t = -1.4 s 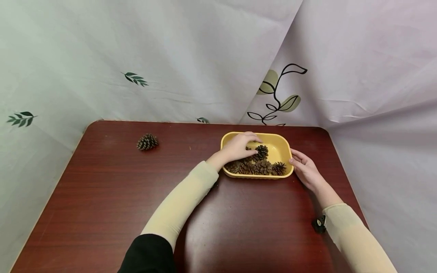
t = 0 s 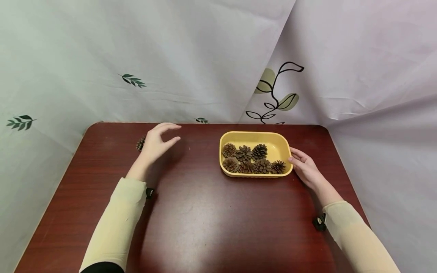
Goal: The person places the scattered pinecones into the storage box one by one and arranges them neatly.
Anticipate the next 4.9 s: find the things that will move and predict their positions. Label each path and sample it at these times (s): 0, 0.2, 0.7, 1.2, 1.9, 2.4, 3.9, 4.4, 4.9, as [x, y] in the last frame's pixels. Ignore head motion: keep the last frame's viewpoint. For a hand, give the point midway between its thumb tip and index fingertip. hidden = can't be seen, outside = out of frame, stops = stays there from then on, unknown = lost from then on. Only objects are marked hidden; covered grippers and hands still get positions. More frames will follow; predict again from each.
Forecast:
brown pinecone: [143, 144] [143, 144] [143, 144] [143, 144] [145, 142] [146, 143] [179, 143] [198, 135] [225, 130]
left hand: [174, 132] [162, 134] [141, 137] [132, 143] [133, 144] [133, 143] [169, 141] [187, 134] [217, 128]

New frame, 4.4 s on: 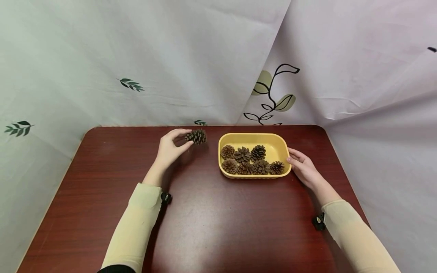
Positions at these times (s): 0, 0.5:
brown pinecone: [197, 137] [224, 132]
left hand: [186, 136] [215, 129]

